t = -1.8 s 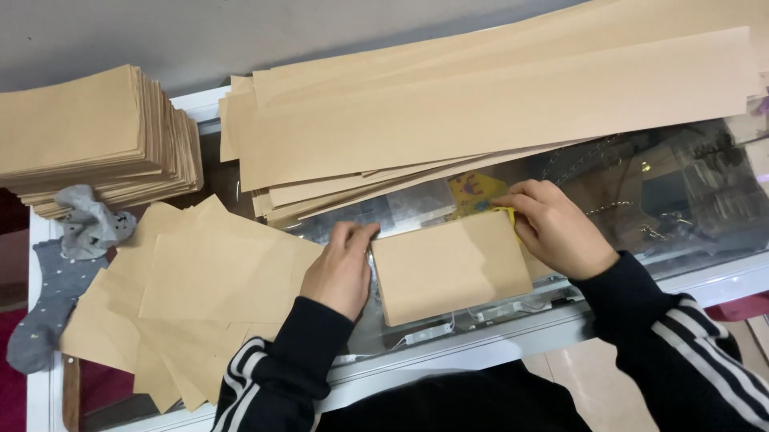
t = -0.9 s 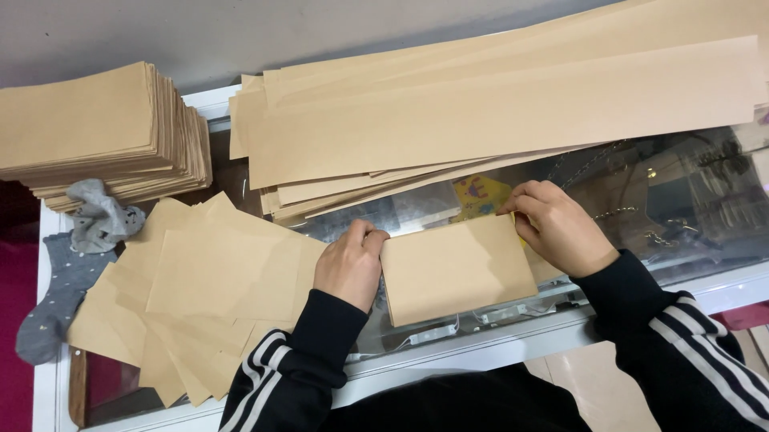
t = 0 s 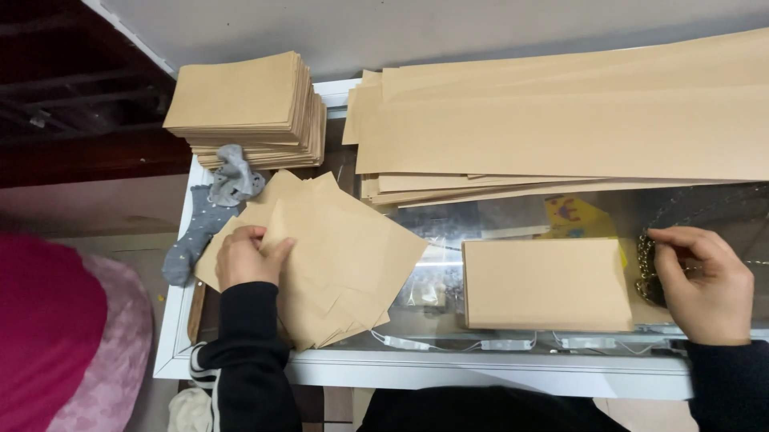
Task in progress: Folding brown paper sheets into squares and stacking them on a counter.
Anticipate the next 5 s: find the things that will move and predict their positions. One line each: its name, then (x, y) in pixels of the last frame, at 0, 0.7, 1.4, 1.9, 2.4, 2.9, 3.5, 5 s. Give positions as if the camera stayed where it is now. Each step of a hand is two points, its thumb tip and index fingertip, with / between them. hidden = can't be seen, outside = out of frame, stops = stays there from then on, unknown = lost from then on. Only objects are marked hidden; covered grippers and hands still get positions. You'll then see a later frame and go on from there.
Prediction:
brown paper sheet: (322, 250) (535, 271) (555, 283) (546, 286) (546, 285) (547, 285) (547, 285) hidden
brown paper sheet: hidden (307, 230) (307, 230) (307, 230) (307, 230) (308, 233) (299, 231) (580, 286)
left hand: (290, 241)/(264, 236) (444, 285)/(435, 279) (499, 337)/(466, 277) (495, 334)/(464, 276) (497, 338)/(461, 277) (345, 269)/(326, 232) (315, 260)/(311, 225) (491, 321)/(463, 269)
right hand: (667, 244)/(653, 236) (594, 279)/(611, 306) (612, 289)/(624, 271) (591, 298)/(643, 259) (601, 294)/(631, 269) (628, 289)/(650, 263) (626, 284)/(639, 253) (663, 289)/(662, 289)

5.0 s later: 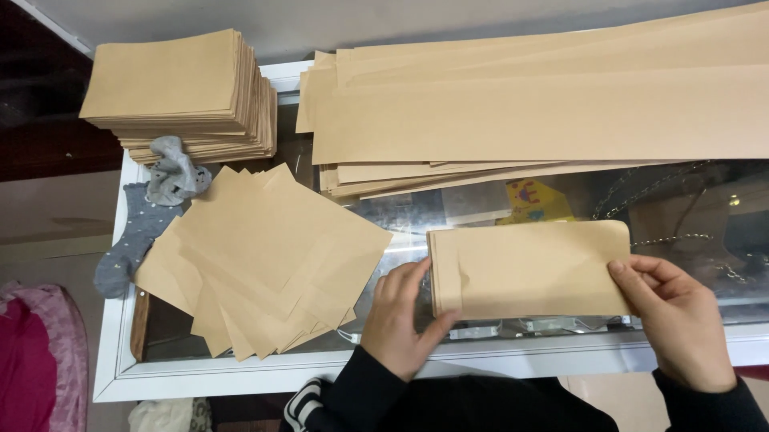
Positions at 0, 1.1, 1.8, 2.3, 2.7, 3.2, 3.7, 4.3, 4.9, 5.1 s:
brown paper sheet: (541, 269) (511, 271) stops
brown paper sheets: (255, 234) (255, 234) (255, 234) (260, 239) (261, 243) (265, 256) (266, 254) (228, 233) (520, 204) (520, 193)
left hand: (458, 311)/(428, 260) (462, 322)/(430, 261) (444, 316)/(411, 254) (295, 267)/(282, 229) (266, 260)/(274, 216) (300, 289)/(304, 255) (304, 292)/(300, 258) (199, 273)/(206, 253) (390, 233)/(392, 219) (407, 210)/(403, 196)
right hand: (617, 267)/(616, 266) (573, 278)/(582, 251) (587, 273)/(599, 247) (595, 265)/(603, 242) (598, 265)/(604, 244) (592, 266)/(597, 244) (594, 266)/(599, 244) (576, 262)/(577, 231) (574, 212)/(576, 188) (577, 199)/(575, 186)

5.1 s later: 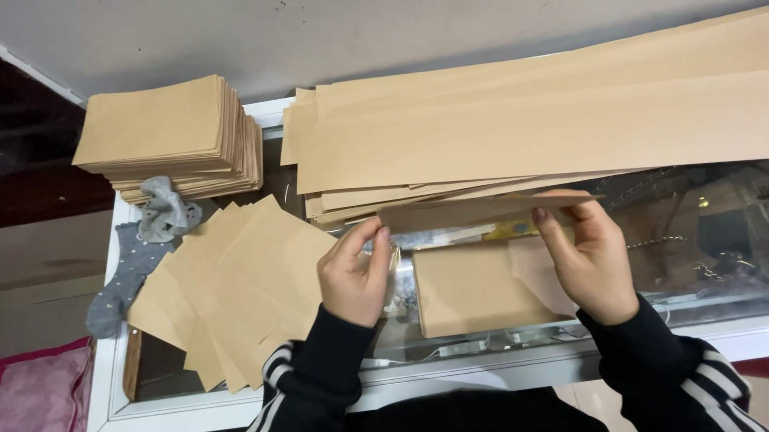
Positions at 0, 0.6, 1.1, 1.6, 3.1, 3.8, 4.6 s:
brown paper sheets: (487, 212) (485, 204) (502, 190) (495, 278) (490, 284) stops
brown paper sheets: hidden hidden hidden (298, 268) (298, 268) (297, 271) (493, 201)
left hand: (383, 235)/(379, 222) (397, 229)/(400, 215) (401, 218)/(405, 206) (422, 297)/(422, 284) (439, 346)/(400, 287) (278, 258)/(231, 240) (412, 219)/(410, 213)
right hand: (541, 214)/(538, 202) (559, 206)/(546, 183) (578, 208)/(588, 181) (569, 277)/(561, 246) (559, 338)/(567, 279) (570, 305)/(576, 262) (554, 202)/(546, 196)

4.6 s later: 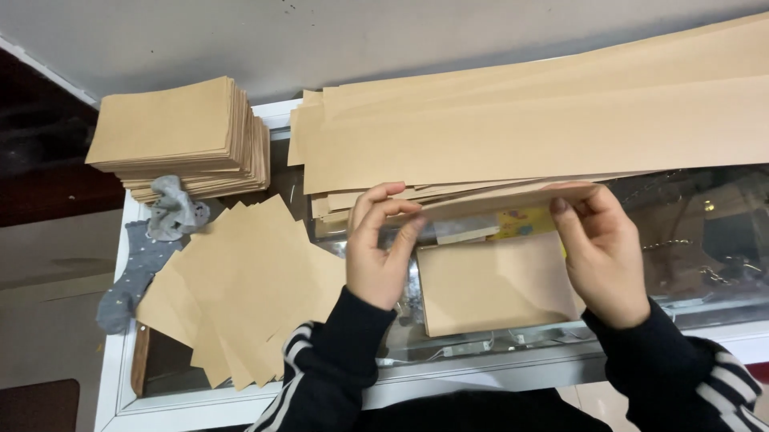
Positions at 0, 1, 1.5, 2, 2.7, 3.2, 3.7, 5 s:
brown paper sheets: (499, 200) (491, 208) (508, 192) (502, 273) (494, 281) stops
brown paper sheets: hidden hidden hidden (283, 280) (283, 280) (283, 280) (283, 280) (295, 293)
left hand: (419, 218)/(417, 211) (411, 216)/(429, 211) (405, 204)/(411, 189) (437, 297)/(428, 271) (429, 307)/(416, 284) (451, 340)/(421, 296) (286, 262)/(278, 256) (254, 289)/(243, 272)
right hand: (559, 202)/(551, 195) (558, 208)/(540, 187) (585, 197)/(602, 182) (587, 282)/(581, 268) (575, 293)/(577, 272) (558, 335)/(562, 275) (587, 315)/(607, 255) (577, 307)/(589, 267)

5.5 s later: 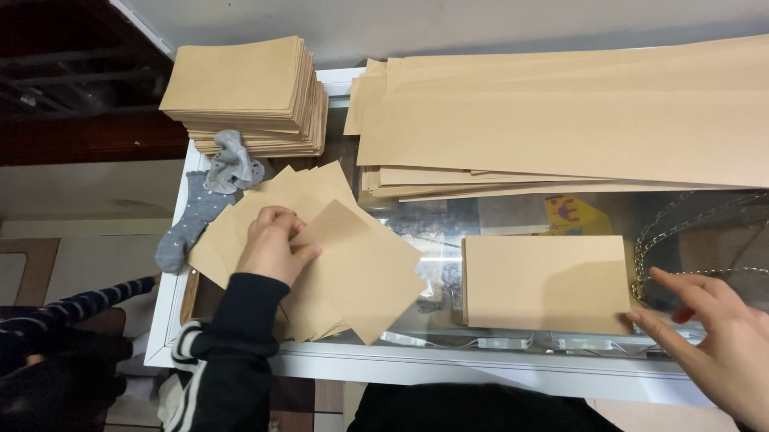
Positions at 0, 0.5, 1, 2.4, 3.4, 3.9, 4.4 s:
brown paper sheets: (354, 271) (319, 250) (320, 250) (549, 202) (579, 246) (547, 281) (547, 282)
left hand: (315, 249)/(301, 236) (267, 219)/(262, 182) (264, 221)/(259, 201) (462, 210)/(464, 197) (483, 261)/(477, 234) (471, 292)/(460, 264) (493, 345)/(457, 287)
right hand: (637, 316)/(654, 271) (637, 317)/(656, 274) (636, 318)/(651, 275) (614, 218)/(627, 184) (671, 263)/(686, 219) (626, 292)/(633, 262) (594, 354)/(616, 294)

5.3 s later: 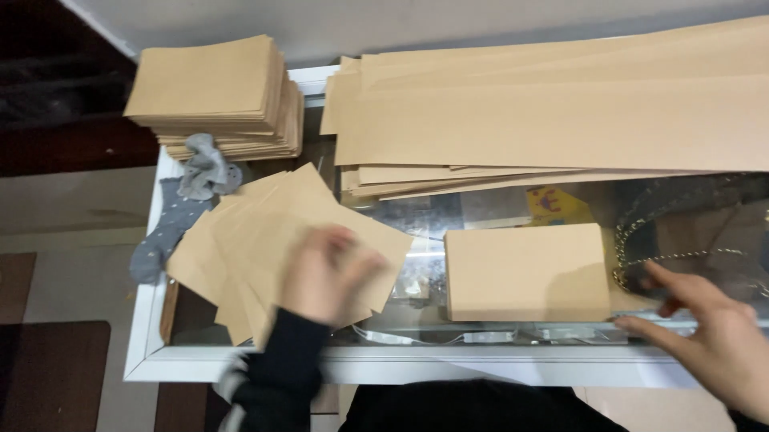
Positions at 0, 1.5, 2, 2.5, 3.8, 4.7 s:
brown paper sheets: (330, 250) (367, 186) (542, 217) (530, 179) (536, 184) (525, 273)
left hand: (386, 260)/(354, 242) (293, 200)/(282, 187) (444, 203)/(446, 201) (446, 196)/(448, 183) (441, 195)/(445, 189) (451, 284)/(441, 256)
right hand: (626, 328)/(647, 262) (553, 270)/(561, 214) (594, 206)/(607, 171) (622, 182)/(622, 177) (604, 199)/(612, 188) (599, 284)/(612, 252)

